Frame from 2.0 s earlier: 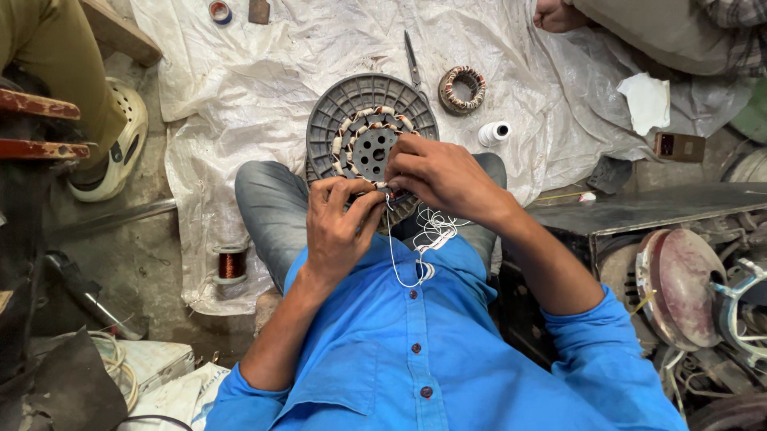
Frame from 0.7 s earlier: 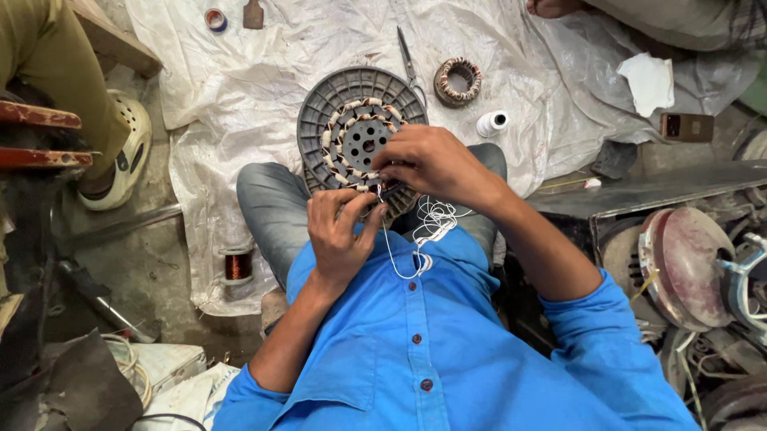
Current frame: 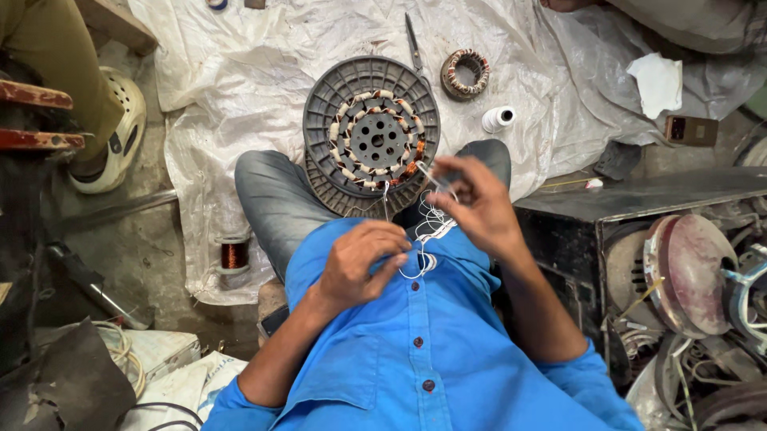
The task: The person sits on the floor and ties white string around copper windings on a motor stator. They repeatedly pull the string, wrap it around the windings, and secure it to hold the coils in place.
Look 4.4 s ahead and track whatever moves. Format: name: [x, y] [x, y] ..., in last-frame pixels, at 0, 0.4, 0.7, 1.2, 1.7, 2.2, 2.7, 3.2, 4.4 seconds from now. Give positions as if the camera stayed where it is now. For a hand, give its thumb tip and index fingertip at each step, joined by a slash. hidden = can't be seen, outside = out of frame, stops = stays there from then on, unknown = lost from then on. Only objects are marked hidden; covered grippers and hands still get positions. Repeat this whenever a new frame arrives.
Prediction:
white string: [422, 221] [423, 216] [416, 222] [406, 206] [380, 210] [385, 194] [384, 195] [389, 200] [387, 184]
left hand: [407, 255]/[398, 249] [426, 241]/[427, 238] [406, 284]/[411, 278] [388, 271]/[406, 260] [324, 245]/[352, 258] [308, 260]/[339, 262] [320, 258]/[353, 262] [353, 257]/[372, 264] [353, 254]/[371, 261]
right hand: [424, 203]/[427, 172] [395, 341]/[378, 319] [464, 249]/[449, 249] [458, 194]/[445, 189] [489, 171]/[518, 137] [539, 147]/[536, 153] [454, 193]/[446, 192] [424, 209]/[429, 178] [430, 196]/[444, 163]

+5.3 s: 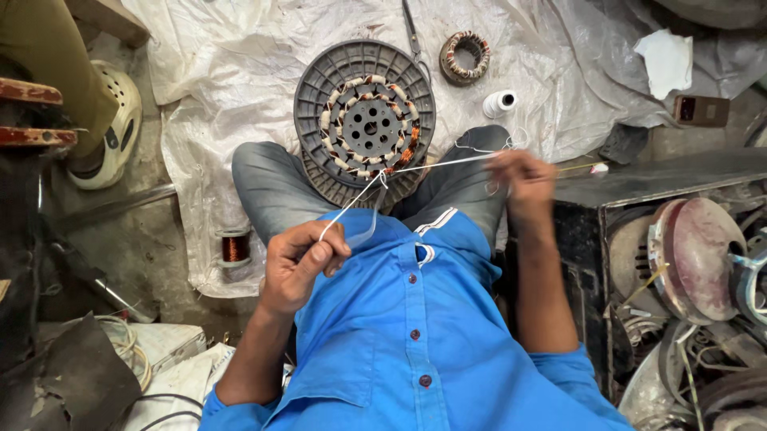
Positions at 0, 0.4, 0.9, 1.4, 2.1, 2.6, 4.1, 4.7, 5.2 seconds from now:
white string: [383, 177] [381, 178] [418, 181] [430, 179] [464, 177] [474, 179] [453, 185] [467, 176] [480, 164]
left hand: [323, 250]/[346, 253] [332, 245]/[353, 251] [382, 179]/[394, 193] [387, 153]/[379, 144] [392, 168]/[401, 153] [385, 173]/[390, 156] [383, 179]/[375, 170] [382, 174]/[379, 168] [377, 180]/[379, 169]
right hand: [501, 155]/[492, 158] [434, 176]/[447, 156] [411, 175]/[422, 169] [458, 181]/[451, 179] [531, 179]/[525, 181] [401, 194]/[406, 178] [404, 215]/[397, 212] [408, 209]/[415, 187] [395, 181]/[399, 169]

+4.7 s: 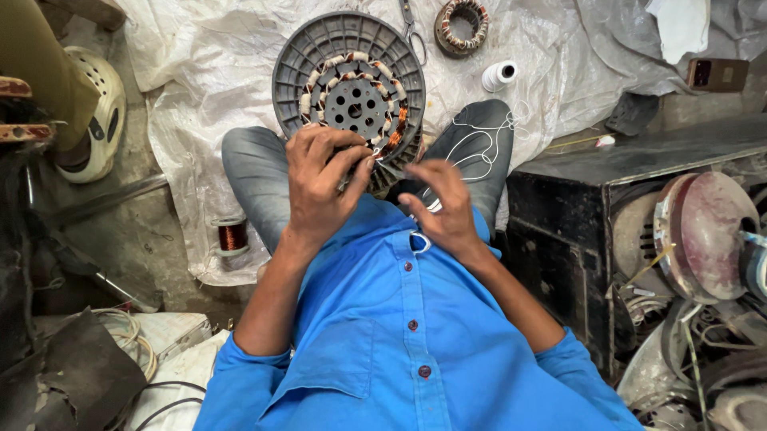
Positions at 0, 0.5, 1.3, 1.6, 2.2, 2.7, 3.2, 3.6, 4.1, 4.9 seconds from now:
white string: [461, 158] [475, 145] [471, 150] [470, 148] [470, 145] [469, 142] [468, 145] [460, 154] [468, 151] [465, 148]
right hand: [401, 195]/[407, 172] [385, 165]/[388, 153] [375, 172]/[373, 166] [378, 166]/[378, 155] [384, 160]/[386, 148] [385, 159]/[389, 148] [392, 168]/[405, 161] [390, 207]/[385, 198] [385, 188]/[385, 179] [411, 204]/[413, 194]

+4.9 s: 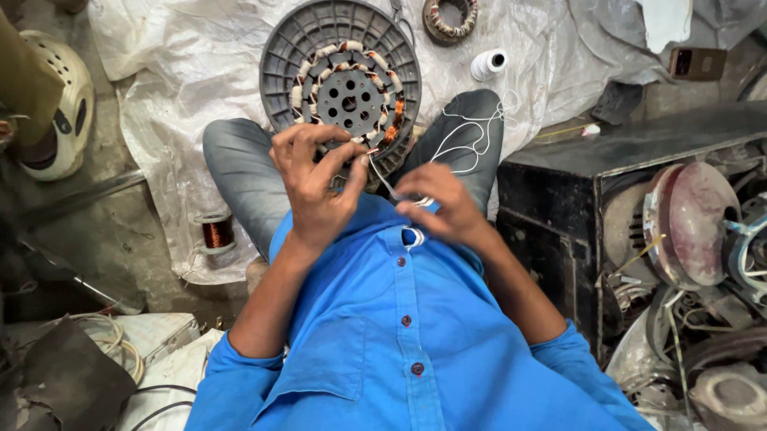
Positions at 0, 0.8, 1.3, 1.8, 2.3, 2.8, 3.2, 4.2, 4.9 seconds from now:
white string: [455, 146] [439, 128] [438, 141] [449, 152] [444, 163] [393, 178] [389, 177] [402, 174] [398, 177]
thin copper wire needle: hidden hidden hidden hidden [471, 92] [388, 144] [385, 146] [374, 142] hidden
right hand: [401, 203]/[403, 193] [420, 108]/[423, 105] [424, 111]/[426, 110] [418, 129]/[421, 131] [469, 98]/[465, 93] [398, 142]/[398, 130] [396, 138]/[398, 133] [377, 135]/[376, 124] [381, 147]/[379, 136]

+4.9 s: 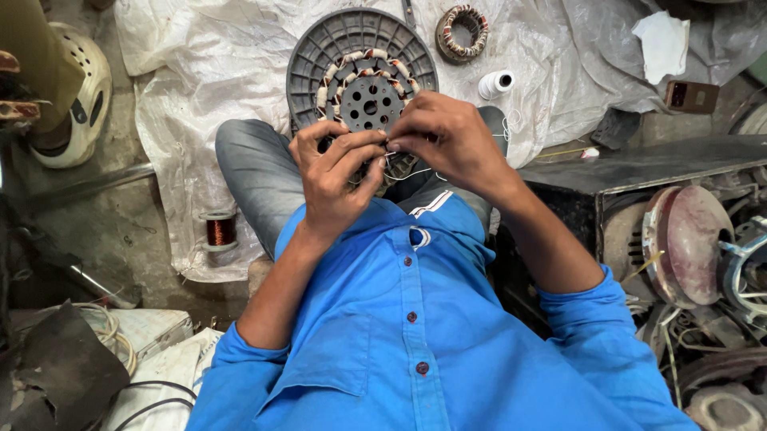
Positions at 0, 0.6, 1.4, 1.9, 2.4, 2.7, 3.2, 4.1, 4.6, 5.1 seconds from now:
white string: [410, 174] [404, 172] [471, 148] [474, 148] [447, 156] [417, 163] [449, 161] [448, 159] [434, 167] [434, 176]
right hand: [394, 144]/[394, 133] [383, 139]/[384, 125] [388, 172]/[389, 168] [397, 177]/[404, 170] [419, 189]/[416, 171] [431, 191]/[426, 182] [481, 162]/[477, 140] [400, 218]/[393, 188] [379, 240]/[367, 220] [391, 253]/[369, 251]

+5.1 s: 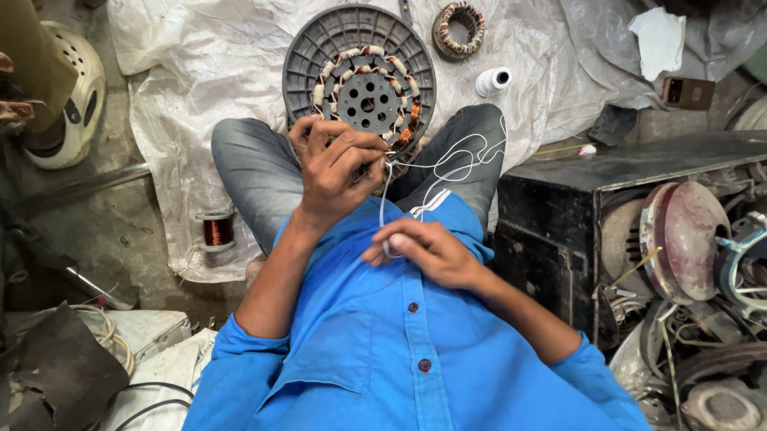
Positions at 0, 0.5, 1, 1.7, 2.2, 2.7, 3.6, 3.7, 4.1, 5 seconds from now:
white string: [431, 174] [434, 178] [401, 201] [435, 178] [446, 160] [416, 154] [462, 145] [458, 146] [415, 156] [475, 142]
thin copper wire needle: [401, 245] [408, 198] [404, 217] [508, 257] hidden hidden hidden hidden hidden hidden
right hand: [389, 251]/[367, 249] [468, 207]/[464, 185] [400, 178]/[391, 178] [517, 256]/[520, 241] [522, 128]/[541, 101] [417, 157]/[416, 150] [687, 135]/[696, 123] [578, 126]/[597, 108] [402, 165]/[414, 145] [391, 137]/[395, 134]

